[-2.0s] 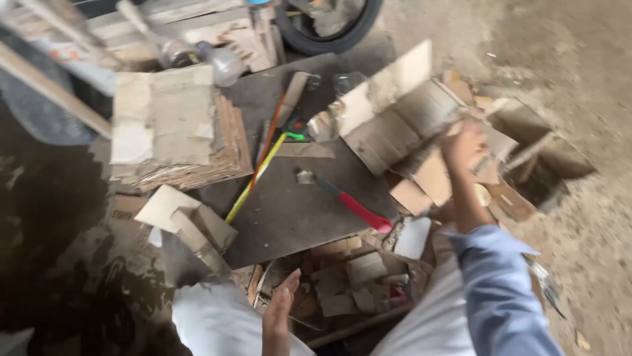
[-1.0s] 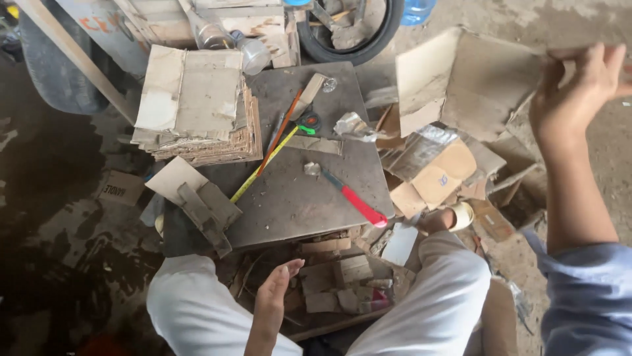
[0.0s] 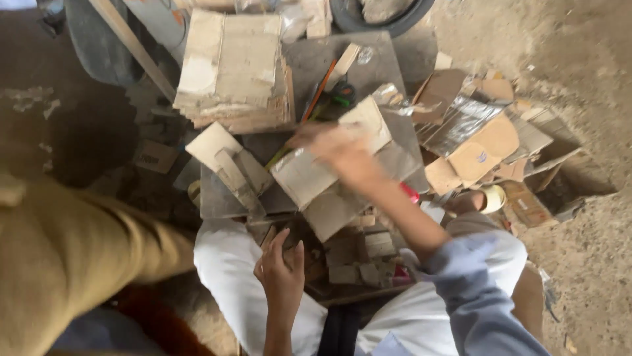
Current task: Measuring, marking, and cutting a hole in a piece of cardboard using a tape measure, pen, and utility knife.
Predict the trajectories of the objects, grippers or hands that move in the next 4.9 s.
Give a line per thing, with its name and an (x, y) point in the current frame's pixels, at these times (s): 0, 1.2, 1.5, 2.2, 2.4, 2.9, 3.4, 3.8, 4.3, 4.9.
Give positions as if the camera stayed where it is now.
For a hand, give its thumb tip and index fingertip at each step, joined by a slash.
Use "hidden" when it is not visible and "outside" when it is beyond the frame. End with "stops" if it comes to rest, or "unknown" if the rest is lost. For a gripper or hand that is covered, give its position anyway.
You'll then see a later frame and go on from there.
creased, stained cardboard sheet: (341, 176) (344, 163) stops
left hand: (301, 246)/(290, 233) (347, 205)/(319, 158) (351, 209)/(319, 158) stops
right hand: (315, 154)/(293, 144) (397, 190)/(406, 179) (362, 176)/(363, 168) (356, 186)/(363, 183) (372, 200)/(379, 200) (406, 244)/(406, 245) (378, 266)/(373, 250) (367, 249)/(364, 244) (364, 253)/(361, 249) (367, 253)/(367, 252)

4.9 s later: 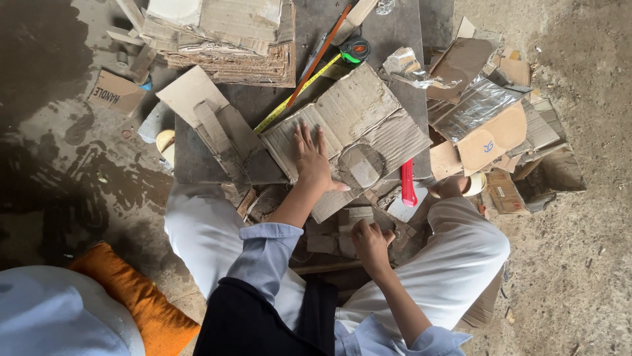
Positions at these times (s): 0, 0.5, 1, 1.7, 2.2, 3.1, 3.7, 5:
right hand: (356, 233)/(357, 233) (352, 232)/(356, 231) (351, 227)/(349, 220) (360, 214)/(372, 199) (362, 219)/(368, 208) (363, 137)/(369, 118) (360, 151)/(366, 148) (355, 160)/(355, 157)

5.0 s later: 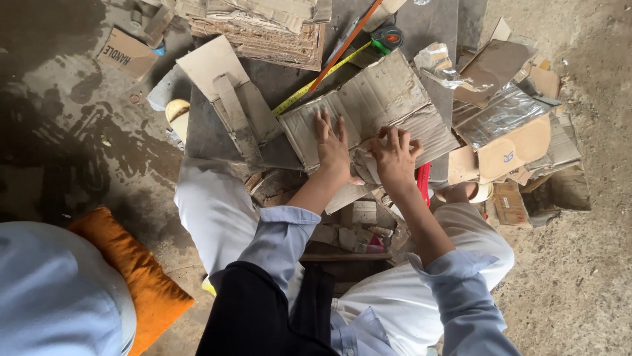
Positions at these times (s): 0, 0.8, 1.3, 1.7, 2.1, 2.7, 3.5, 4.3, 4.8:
red-handled utility knife: (424, 175) (424, 175) (424, 175) (424, 175) (424, 175) (424, 175) (424, 175) (404, 198) (412, 202)
right hand: (373, 154)/(374, 151) (419, 220)/(421, 220) (373, 233)/(378, 235) (366, 226)/(369, 230) (362, 233)/(365, 229) (368, 225)/(366, 213) (412, 211)/(431, 207) (408, 224)/(410, 213) (417, 225)/(417, 215)

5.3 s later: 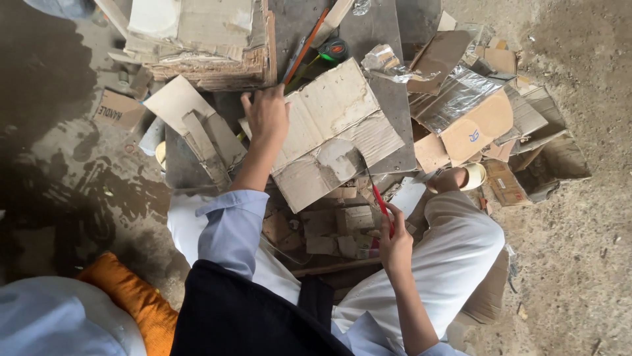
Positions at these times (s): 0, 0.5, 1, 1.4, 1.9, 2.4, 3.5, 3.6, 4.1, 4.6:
creased, stained cardboard sheet: (326, 135) (338, 161) (344, 170) stops
red-handled utility knife: (378, 198) (376, 197) (366, 198) (363, 195) (365, 197) (374, 195) (376, 201) (376, 202) (380, 197) (376, 196)
left hand: (288, 106)/(282, 88) (302, 161)/(295, 165) (314, 175)/(310, 185) stops
right hand: (384, 217)/(385, 204) (373, 221)/(379, 202) (366, 225)/(368, 209) (362, 222)/(365, 206) (361, 223)/(367, 207) (369, 218)/(376, 203) (376, 226)/(381, 212) (375, 226)/(381, 212) (381, 220)/(385, 208) (377, 220)/(382, 207)

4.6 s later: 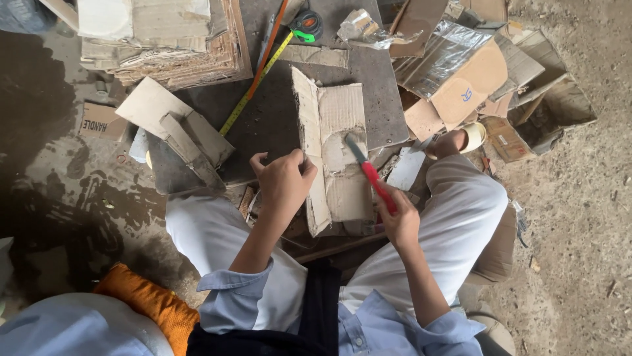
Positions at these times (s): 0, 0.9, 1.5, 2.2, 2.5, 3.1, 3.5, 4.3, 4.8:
creased, stained cardboard sheet: (330, 151) (331, 151) (330, 151) (330, 150) (332, 151) (332, 150) (332, 150) (332, 149) (328, 100)
red-handled utility knife: (370, 173) (378, 172) (373, 173) (385, 169) (377, 174) (371, 172) (370, 178) (385, 169) (357, 156)
left hand: (304, 163)/(302, 174) (305, 163)/(304, 174) (306, 163)/(304, 173) (306, 164)/(304, 174) (309, 163)/(307, 173) (308, 163)/(306, 174) (308, 163)/(307, 174) (307, 162)/(305, 173) (311, 148)/(310, 157)
right hand: (376, 197)/(378, 183) (382, 194)/(384, 183) (378, 198)/(380, 186) (388, 193)/(391, 181) (381, 198)/(386, 189) (375, 197)/(380, 184) (378, 197)/(381, 188) (385, 189)/(393, 177) (366, 175)/(365, 162)

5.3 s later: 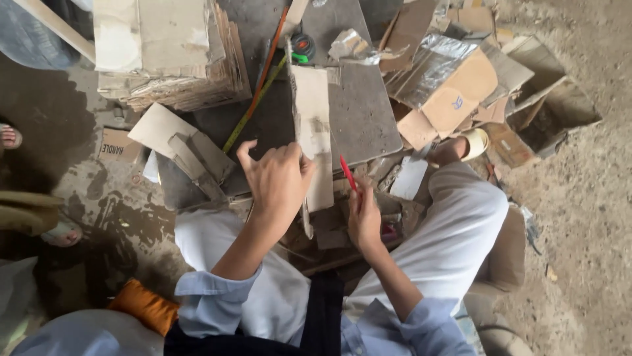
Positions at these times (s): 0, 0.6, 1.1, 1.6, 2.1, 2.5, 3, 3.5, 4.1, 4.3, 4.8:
red-handled utility knife: (348, 174) (341, 191) (331, 194) (346, 186) (327, 198) (321, 200) (325, 195) (329, 195) (342, 183) (328, 193) (339, 185)
left hand: (297, 158)/(296, 167) (288, 149)/(288, 155) (284, 150)/(284, 157) (286, 149)/(285, 156) (281, 150)/(281, 159) (283, 150)/(283, 158) (282, 152)/(282, 159) stops
right hand: (354, 194)/(353, 179) (345, 218)/(347, 205) (341, 219)/(341, 206) (351, 210)/(355, 197) (336, 223)/(338, 208) (333, 226)/(334, 211) (335, 219)/(338, 204) (338, 218)/(341, 204) (347, 207)/(353, 193) (342, 213)/(348, 202) (351, 203)/(358, 193)

